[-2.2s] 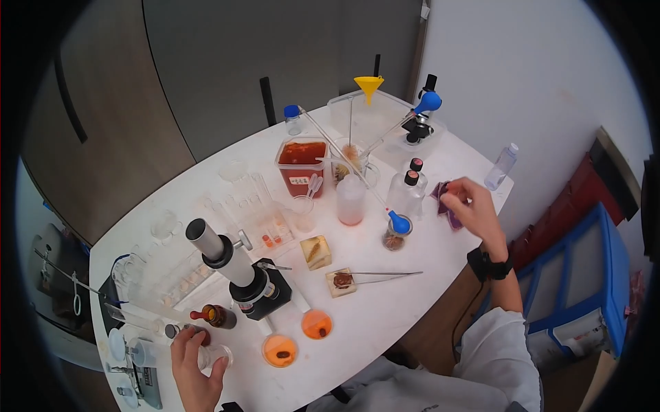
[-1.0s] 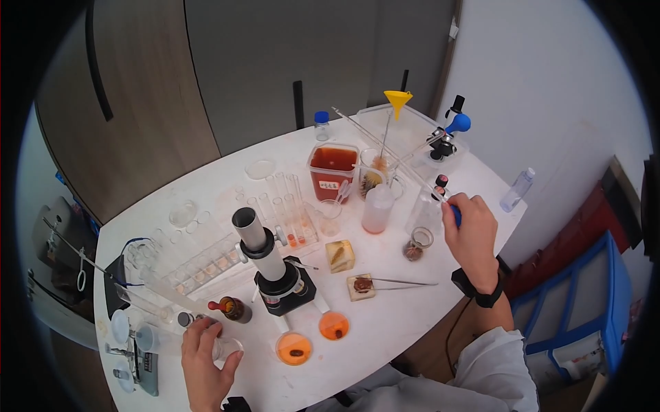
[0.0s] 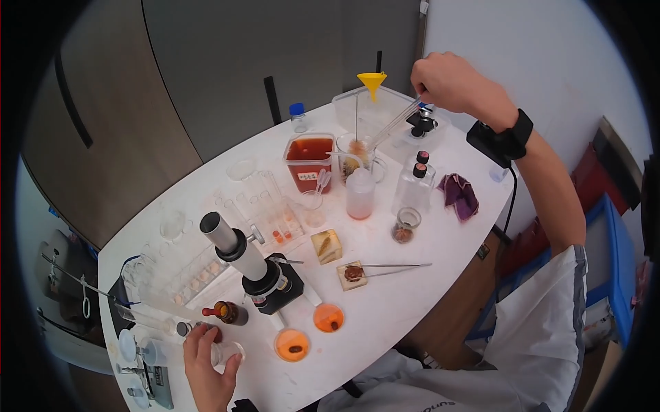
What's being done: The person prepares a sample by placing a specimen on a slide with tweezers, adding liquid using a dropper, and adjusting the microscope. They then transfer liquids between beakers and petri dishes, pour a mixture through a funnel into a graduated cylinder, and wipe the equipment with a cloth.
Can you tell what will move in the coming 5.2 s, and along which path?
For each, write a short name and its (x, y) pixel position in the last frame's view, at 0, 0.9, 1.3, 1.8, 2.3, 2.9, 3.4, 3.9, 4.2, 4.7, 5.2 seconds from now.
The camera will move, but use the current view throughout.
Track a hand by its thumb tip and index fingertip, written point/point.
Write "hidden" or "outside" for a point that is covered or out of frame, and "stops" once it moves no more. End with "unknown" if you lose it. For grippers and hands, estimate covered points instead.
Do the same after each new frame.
purple cloth: (459, 195) (459, 195) (459, 195) (465, 212) (351, 352) (326, 358) (324, 369) (478, 225) (464, 206) (442, 211) (442, 211)
right hand: (429, 94)/(430, 92) (401, 91)/(396, 85) (462, 176)/(470, 167) (491, 203)/(489, 191) (393, 358)/(375, 348) (365, 369)/(344, 358) (361, 376)/(347, 372) (499, 218)/(495, 206) (471, 204)/(468, 193) (436, 226)/(435, 198) (392, 279)/(381, 263)

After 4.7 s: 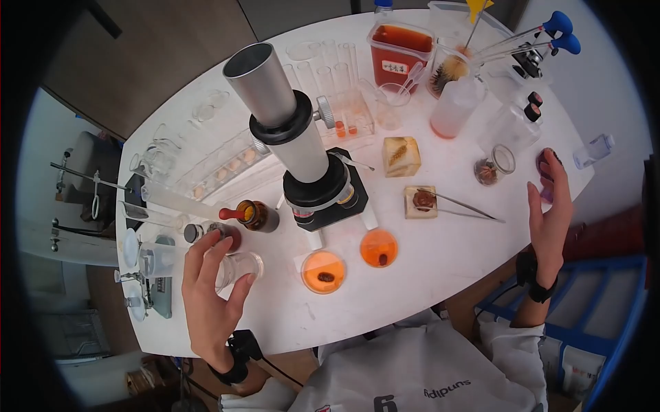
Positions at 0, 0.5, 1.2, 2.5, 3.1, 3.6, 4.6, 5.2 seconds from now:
metal tweezers: (466, 208) (454, 207) (417, 241) (469, 205) (521, 175) (351, 276) (367, 276) (531, 178)
small dark brown specimen: (383, 259) (383, 259) (383, 258) (430, 209) hidden hidden hidden hidden
oval dark brown specimen: (326, 277) (326, 277) (326, 277) (326, 277) (326, 277) (325, 277) (328, 278) (509, 157)
right hand: (533, 185)/(545, 154) (463, 224)/(459, 201) (448, 237)/(436, 225) (500, 207)/(492, 196) (539, 192)/(538, 173) (396, 275)/(383, 263) (409, 277)/(398, 267) (542, 197)/(544, 188)

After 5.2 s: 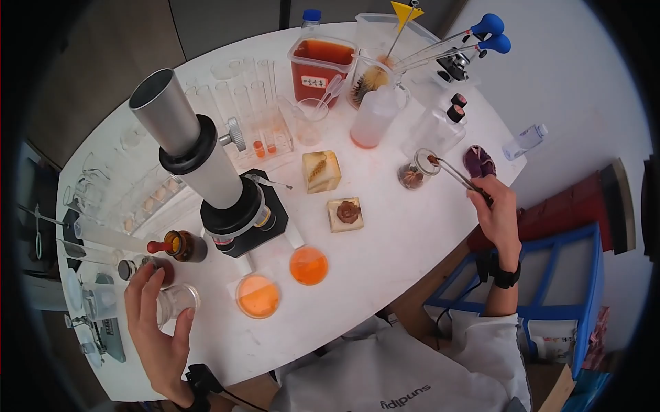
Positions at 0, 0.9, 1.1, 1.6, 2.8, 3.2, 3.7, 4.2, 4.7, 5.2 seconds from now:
metal tweezers: (458, 176) (379, 217) (375, 217) (374, 226) stops
dropper with red bulb: (158, 247) (158, 247) (158, 247) (158, 247) (158, 247) (158, 247) (158, 247) (143, 256) (139, 253) (218, 334)
left hand: (186, 314)/(160, 274) (187, 314)/(161, 274) (188, 314)/(161, 274) (190, 313)/(160, 273) (127, 352)/(118, 341) (115, 309)/(109, 300) (150, 256)/(146, 246) (125, 263)/(124, 256) (122, 264)/(121, 251) (204, 344)/(189, 342)
right hand: (471, 192)/(473, 183) (398, 229)/(395, 216) (396, 229)/(393, 216) (390, 234)/(398, 187) (359, 245)/(362, 235) (332, 274)/(329, 261) (319, 305)/(316, 287) (331, 300)/(326, 280) (335, 308)/(329, 289) (231, 346)/(218, 341)

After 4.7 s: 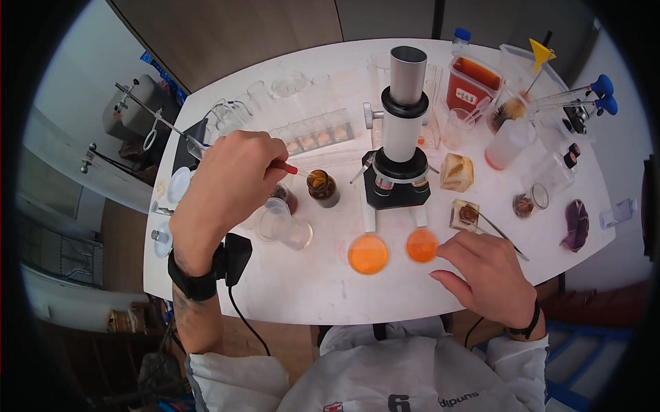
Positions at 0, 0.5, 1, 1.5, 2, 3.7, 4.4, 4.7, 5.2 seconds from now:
dropper with red bulb: (293, 170) (372, 240) (434, 228) (436, 237) (437, 238) (434, 239) (389, 233) (381, 233) (389, 238)
left hand: (272, 172)/(276, 161) (349, 247)/(352, 233) (331, 233)/(325, 187) (269, 187)/(264, 155) (260, 176)/(254, 144) (263, 176)/(257, 145) unknown
right hand: (439, 278)/(445, 258) (374, 255)/(380, 238) (440, 234)/(429, 213) (440, 238)/(440, 224) (443, 239)/(441, 226) (439, 242)/(439, 228) (394, 238)/(394, 221) (385, 238)/(385, 225) (392, 244)/(394, 229)

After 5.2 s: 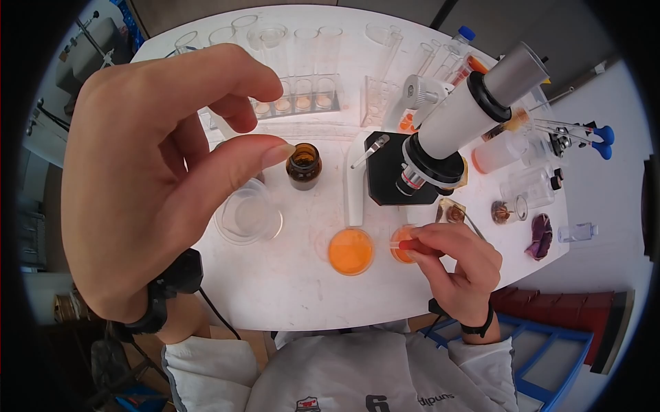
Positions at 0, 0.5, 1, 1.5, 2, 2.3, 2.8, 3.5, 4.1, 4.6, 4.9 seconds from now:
dropper with red bulb: (403, 245) (393, 260) (385, 264) (410, 233) (320, 161) (315, 160) (309, 157) stops
clear glass slide: (408, 239) (408, 239) (408, 239) (408, 239) (408, 239) (408, 239) (408, 239) (413, 237) (413, 238) (435, 200) (427, 196)
left hand: (251, 157)/(254, 99) (244, 153)/(250, 93) (245, 151)/(248, 97) (245, 151)/(245, 98) (253, 165)/(250, 100) (250, 170)/(252, 111) (226, 155)/(234, 102) (252, 142)/(252, 96) (253, 142)/(255, 95) (251, 146)/(255, 95) (250, 148)/(259, 98)
right hand: (407, 253)/(418, 238) (398, 268)/(404, 255) (388, 271)/(393, 259) (407, 256)/(427, 244) (314, 172)/(309, 155) (312, 187)/(304, 163) (425, 262)/(436, 239) (435, 247)/(438, 226) (436, 248)/(437, 231) (453, 219)/(461, 199) (446, 208)/(452, 185)

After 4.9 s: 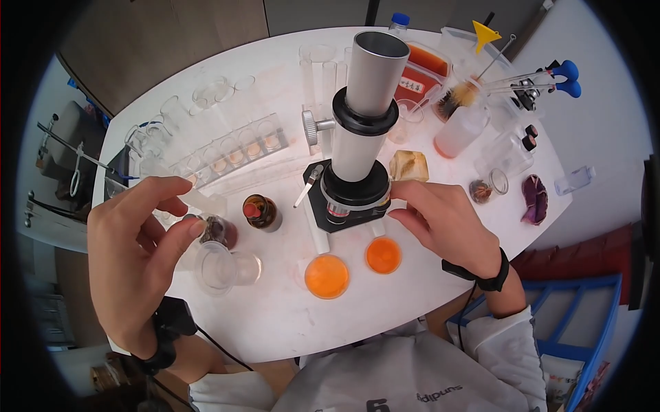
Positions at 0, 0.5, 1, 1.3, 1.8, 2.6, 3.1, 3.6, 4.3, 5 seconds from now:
left hand: (189, 228)/(180, 189) (196, 224)/(186, 186) (201, 227)/(186, 189) (200, 230)/(188, 190) (269, 267)/(285, 187) (322, 230)/(330, 180) (337, 226)/(332, 187) (336, 225)/(331, 189) (352, 242)/(332, 189) (346, 231)/(331, 187)
right hand: (396, 216)/(392, 194) (395, 241)/(395, 224) (385, 235)/(389, 217) (383, 236)/(391, 221) (408, 200)/(418, 177) (389, 212)/(380, 177) (386, 210)/(381, 178) (387, 213)/(381, 179) (382, 232)/(381, 172) (380, 220)/(383, 167)

